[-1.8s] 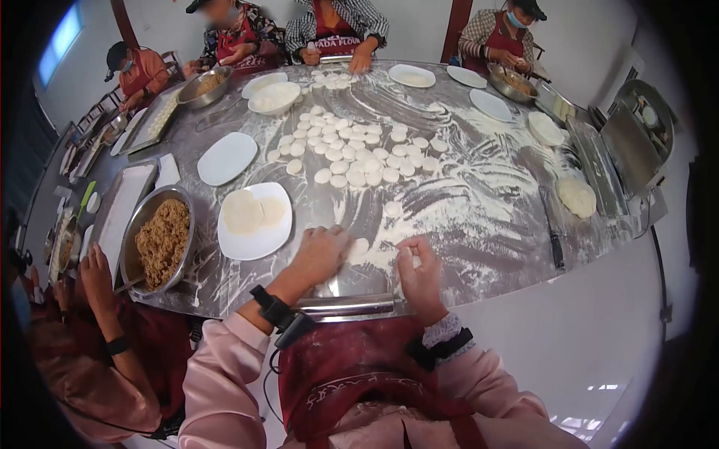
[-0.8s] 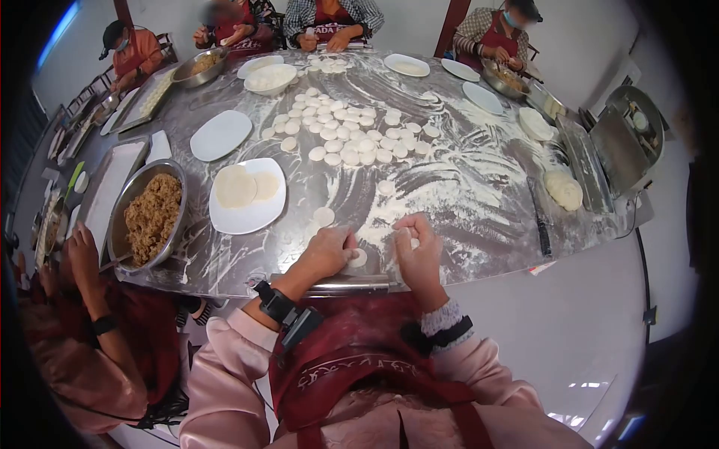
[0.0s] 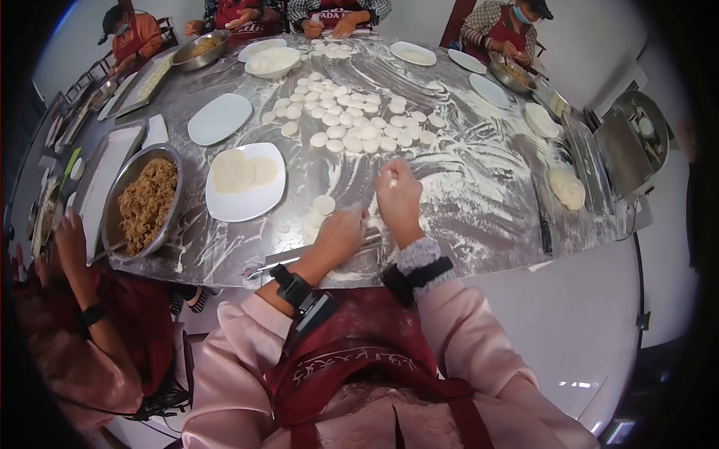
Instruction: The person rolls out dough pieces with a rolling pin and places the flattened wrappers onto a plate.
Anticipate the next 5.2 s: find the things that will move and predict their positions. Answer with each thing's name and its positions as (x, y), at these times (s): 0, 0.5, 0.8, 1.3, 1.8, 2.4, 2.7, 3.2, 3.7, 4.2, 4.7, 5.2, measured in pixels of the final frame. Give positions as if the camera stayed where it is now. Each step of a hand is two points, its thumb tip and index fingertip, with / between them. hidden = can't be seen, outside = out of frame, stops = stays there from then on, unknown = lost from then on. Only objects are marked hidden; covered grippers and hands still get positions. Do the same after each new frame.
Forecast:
steel rolling pin with white handle: (326, 250) (325, 251) (327, 254) (326, 250) (327, 252) (334, 275) (326, 254) (327, 258) (325, 266) (327, 270) (336, 271) (333, 277)
round white dough piece: hidden hidden (364, 252) (362, 252) (362, 254) (359, 250) (360, 255) (359, 252) (360, 242) (246, 184) stops
round white dough piece: (315, 219) (315, 219) (315, 219) (315, 219) (315, 219) (315, 219) (315, 219) (315, 219) (315, 219) (315, 219) (352, 242) (354, 244)
left hand: (365, 225)/(360, 222) (364, 229)/(360, 224) (357, 234)/(355, 232) (359, 231)/(361, 226) (363, 232)/(365, 227) (356, 235)/(356, 231) (358, 230)/(364, 223) (361, 232)/(363, 226) (364, 237)/(367, 229) (286, 206)/(278, 208) (352, 242)/(353, 236) (351, 239)/(349, 233)
right hand: (388, 173)/(387, 169) (391, 181)/(392, 178) (394, 185)/(394, 182) (389, 175)/(390, 173) (391, 179)/(393, 176) (406, 219)/(407, 216) (392, 181)/(393, 180) (395, 187)/(396, 184) (400, 201)/(400, 198) (404, 208)/(403, 202) (405, 209)/(405, 204) (407, 217)/(407, 213)

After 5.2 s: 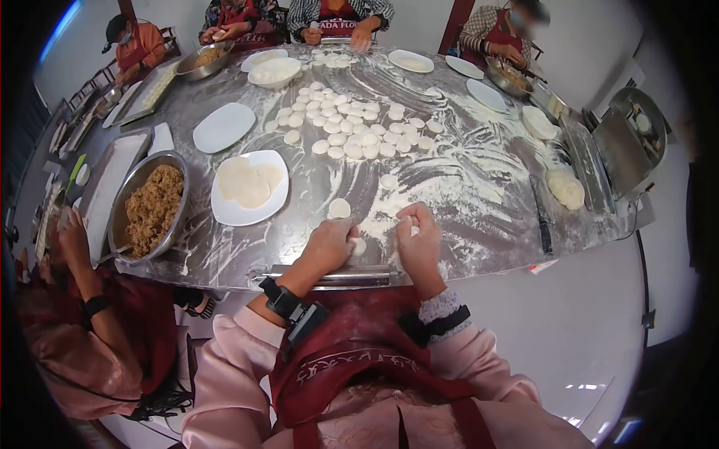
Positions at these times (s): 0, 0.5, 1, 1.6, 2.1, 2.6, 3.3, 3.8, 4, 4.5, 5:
steel rolling pin with white handle: (335, 276) (332, 269) (333, 275) (330, 256) (330, 253) (328, 252) (335, 273) (332, 266) (328, 256) (330, 267) (329, 273)
left hand: (352, 241)/(350, 235) (364, 242)/(360, 239) (359, 241)/(357, 238) (362, 238)/(360, 234) (361, 231)/(358, 228) (364, 226)/(363, 225) (356, 236)/(358, 234) (355, 239)/(359, 234) (359, 232)/(362, 227) (359, 237)/(359, 232) (359, 250)/(363, 237)
right hand: (405, 217)/(405, 214) (401, 210)/(401, 204) (403, 220)/(405, 212) (392, 188)/(394, 182) (389, 182)/(390, 177) (388, 179)/(389, 174) (406, 219)/(407, 217) (400, 206)/(400, 202) (392, 188)/(393, 184) (399, 203)/(399, 198) (405, 218)/(404, 213)

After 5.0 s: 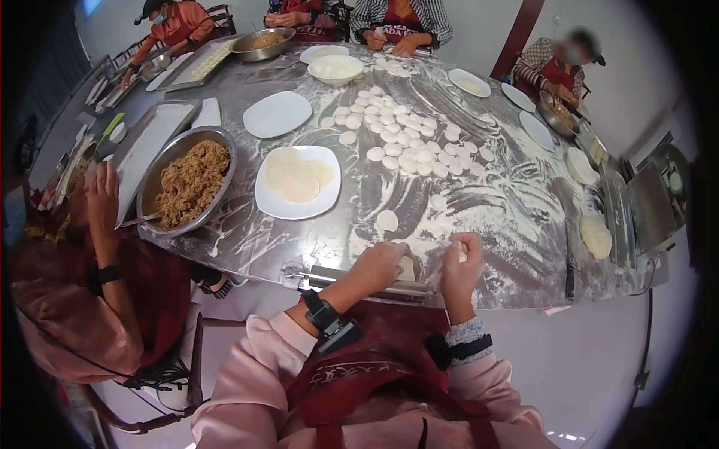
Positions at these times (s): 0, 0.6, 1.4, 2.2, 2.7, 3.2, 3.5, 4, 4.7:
steel rolling pin with white handle: (368, 284) (376, 280) (379, 282) (373, 265) (374, 264) (373, 281) (373, 265) stops
round white dough piece: (400, 268) (285, 168) stops
round white dough piece: (386, 221) (388, 220) (372, 257) (393, 256) (405, 256) (404, 266) (406, 264) (410, 262) (401, 273)
left hand: (402, 266)/(408, 254) (390, 217)/(393, 207) (373, 255)/(385, 248) (411, 245)/(407, 243) (410, 245)/(404, 241) (402, 254)/(402, 250) (413, 243)/(410, 239) (407, 250)/(407, 246) (403, 253)/(407, 249)
right hand: (454, 243)/(454, 238) (452, 235)/(454, 229) (452, 235)/(455, 229) (444, 203)/(445, 198) (445, 206)/(445, 203) (449, 231)/(452, 227) (446, 206)/(446, 201) (448, 217)/(451, 213) (448, 214)/(448, 209)

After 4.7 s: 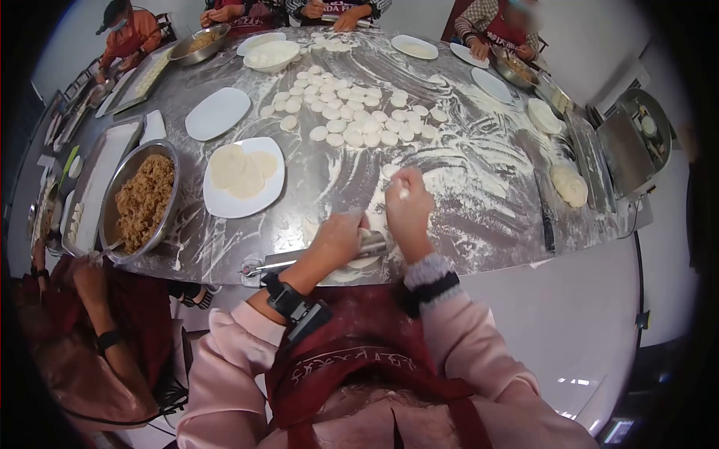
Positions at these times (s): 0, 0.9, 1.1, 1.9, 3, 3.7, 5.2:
steel rolling pin with white handle: (327, 253) (326, 265) (327, 265) (326, 272) (330, 274) stops
round white dough piece: (362, 253) (362, 243) (358, 243) (354, 244) (348, 226) (365, 186) (237, 192)
left hand: (358, 232)/(363, 226) (355, 234)/(357, 228) (348, 232)/(352, 226) (347, 235)/(350, 225) (341, 216)/(342, 210) (334, 182)/(343, 162) (287, 219)/(289, 207)
right hand: (397, 183)/(397, 177) (404, 199)/(404, 194) (405, 203)/(405, 199) (408, 214)/(410, 209) (408, 212)/(408, 205) (379, 211)/(366, 206) (427, 178)/(423, 166)

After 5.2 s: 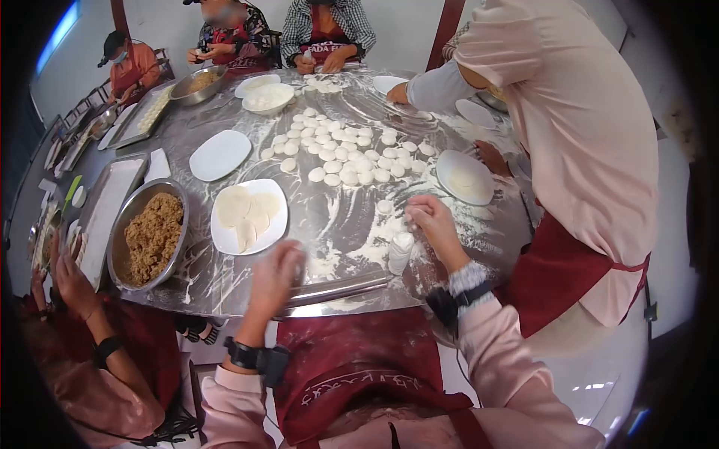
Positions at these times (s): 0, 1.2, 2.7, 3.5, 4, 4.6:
round white dough piece: (384, 207) (347, 263) (364, 265) hidden hidden (359, 272)
left hand: (294, 254)/(295, 243) (342, 266)/(344, 258) (359, 258)/(355, 256) (356, 259)/(358, 256) (359, 256)/(362, 253) (354, 258)/(352, 254)
right hand: (418, 210)/(413, 200) (396, 247)/(390, 245) (389, 216)/(389, 211) (389, 210)/(388, 212) (388, 208)/(386, 208) (399, 231)/(398, 231)

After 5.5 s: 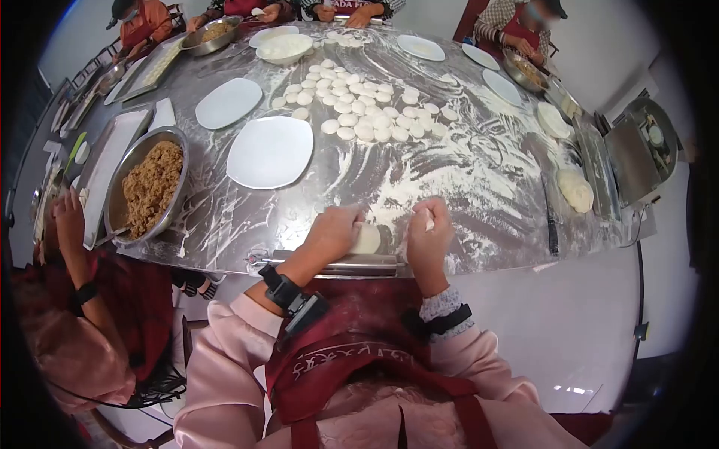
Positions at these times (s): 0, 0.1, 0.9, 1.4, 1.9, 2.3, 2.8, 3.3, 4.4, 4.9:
steel rolling pin with white handle: (337, 265) (336, 255) (334, 263) (334, 264) (332, 259) (336, 259) (328, 250) (331, 249) (346, 258) (345, 247)
round white dough piece: (364, 238) (366, 237) (366, 242) (315, 180) (271, 152) stops
left hand: (357, 225)/(359, 221) (358, 227)/(361, 222) (364, 228)/(362, 225) (288, 175)/(284, 160) (332, 264)/(322, 245) (331, 273)/(320, 246) (335, 273)/(317, 247) (336, 273)/(319, 248) (331, 266)/(323, 244) (341, 263)/(324, 239)
right hand: (416, 204)/(415, 203) (413, 192)/(413, 191) (417, 206)/(415, 204) (419, 210)/(415, 210) (416, 199)/(412, 200) (426, 192)/(424, 193) (408, 178)/(409, 187) (407, 179)/(409, 189) (431, 192)/(431, 197) (462, 169)/(456, 163)

